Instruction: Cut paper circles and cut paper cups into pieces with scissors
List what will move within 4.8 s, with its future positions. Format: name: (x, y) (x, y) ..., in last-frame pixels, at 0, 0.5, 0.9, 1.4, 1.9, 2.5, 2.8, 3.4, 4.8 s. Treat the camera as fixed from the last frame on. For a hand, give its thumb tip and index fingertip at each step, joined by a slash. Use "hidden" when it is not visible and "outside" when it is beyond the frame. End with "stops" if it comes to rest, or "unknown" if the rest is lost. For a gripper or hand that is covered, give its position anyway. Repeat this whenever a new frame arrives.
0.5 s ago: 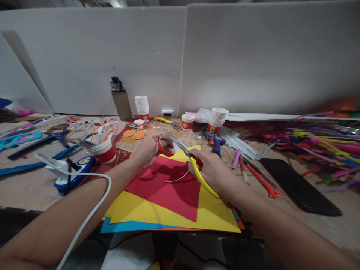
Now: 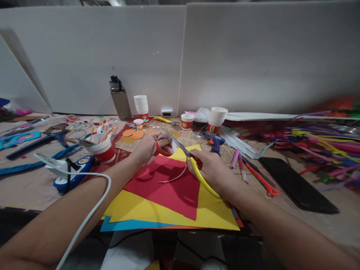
yellow-handled scissors: (192, 160) (202, 148) (199, 151) (201, 148) (202, 148) (197, 150) (201, 146) hidden (193, 141)
red and white paper cup ring: (165, 146) (170, 146) (164, 140) (170, 149) (185, 162) (171, 149) (169, 143) (166, 138) (158, 131)
thin red and white paper strip: (177, 178) (186, 174) stops
left hand: (174, 139)/(170, 143) (173, 137)/(169, 137) (173, 138)/(171, 138) (172, 140)/(173, 136) (182, 154)/(186, 150) (174, 139)/(174, 139) (168, 137)/(169, 135) (173, 138)/(170, 143) (165, 126)/(161, 129)
right hand: (189, 162)/(189, 164) (192, 151)/(193, 150) (192, 154)/(193, 156) (187, 155)/(188, 147) (186, 156)/(188, 143) (184, 158)/(183, 150) (192, 152)/(189, 139) unknown

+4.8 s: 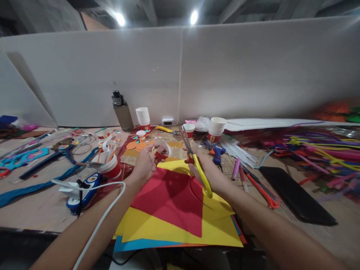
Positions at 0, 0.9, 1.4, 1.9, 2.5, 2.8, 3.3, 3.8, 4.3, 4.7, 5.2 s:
yellow-handled scissors: (195, 158) (187, 165) (187, 165) (187, 164) (193, 156) (195, 154) (187, 155) stops
red and white paper cup ring: (161, 151) (163, 151) (165, 152) (163, 152) (155, 147) (154, 145) (156, 144) (156, 144) (158, 144) (162, 148) (157, 151)
thin red and white paper strip: (192, 191) (192, 191) (192, 191) (192, 191) (192, 191) (192, 191) (192, 191) (192, 191) (178, 184) (181, 183) outside
left hand: (168, 146)/(164, 148) (166, 148)/(162, 148) (168, 150)/(163, 150) (166, 147)/(163, 148) (155, 149)/(151, 146) (154, 146)/(148, 147) (158, 145)/(151, 145) (158, 145)/(152, 146) (158, 147)/(153, 146) (162, 150)/(157, 150) (161, 148)/(160, 149)
right hand: (189, 165)/(183, 150) (179, 170)/(183, 172) (178, 171)/(184, 174) (179, 169)/(183, 171) (188, 160)/(190, 155) (191, 158)/(192, 152) (192, 159)/(191, 155) (193, 174)/(183, 171) (191, 179)/(186, 182) (183, 180)/(181, 183) (185, 243)/(178, 242)

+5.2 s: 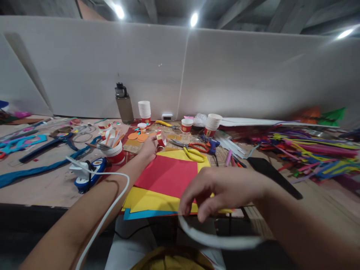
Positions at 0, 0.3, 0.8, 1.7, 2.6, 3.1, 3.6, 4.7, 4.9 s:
red and white paper cup ring: (161, 140) (162, 140) (164, 141) hidden (157, 133) (161, 136) stops
thin red and white paper strip: (208, 240) (186, 235) hidden hidden hidden hidden hidden hidden hidden
right hand: (193, 195)/(187, 198) (192, 154)/(193, 150) (189, 137)/(188, 135) (179, 136)/(180, 134) (191, 151)/(185, 153) (177, 139)/(178, 135) (176, 136)/(177, 131) (192, 153)/(193, 150) (191, 152)/(191, 143)

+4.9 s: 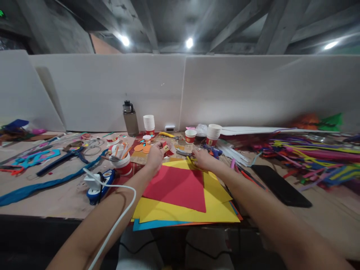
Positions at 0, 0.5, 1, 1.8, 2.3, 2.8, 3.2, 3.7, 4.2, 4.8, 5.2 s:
yellow-handled scissors: (190, 157) (196, 150) (192, 158) (191, 161) stops
right hand: (195, 162)/(194, 153) (192, 159)/(187, 147) (189, 162)/(185, 153) (189, 164)/(183, 155) (189, 164)/(183, 159) stops

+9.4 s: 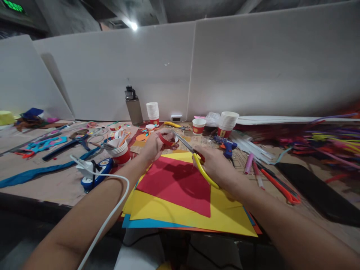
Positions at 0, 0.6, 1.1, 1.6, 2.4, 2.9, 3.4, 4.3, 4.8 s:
red and white paper cup ring: (169, 140) (168, 140) (166, 139) (167, 139) (166, 139) (156, 133) (159, 131) (172, 142) (173, 143)
left hand: (175, 134)/(173, 136) (176, 135)/(173, 137) (175, 136)/(173, 138) (175, 134)/(172, 137) (176, 137)/(172, 139) (159, 130)/(157, 129) (168, 127)/(165, 129) (179, 138)/(177, 137) (180, 139)/(176, 140)
right hand: (194, 157)/(190, 153) (194, 158)/(190, 152) (194, 159)/(191, 153) (195, 158)/(192, 152) (194, 157)/(192, 155) (197, 156)/(196, 154) (195, 155)/(196, 149) stops

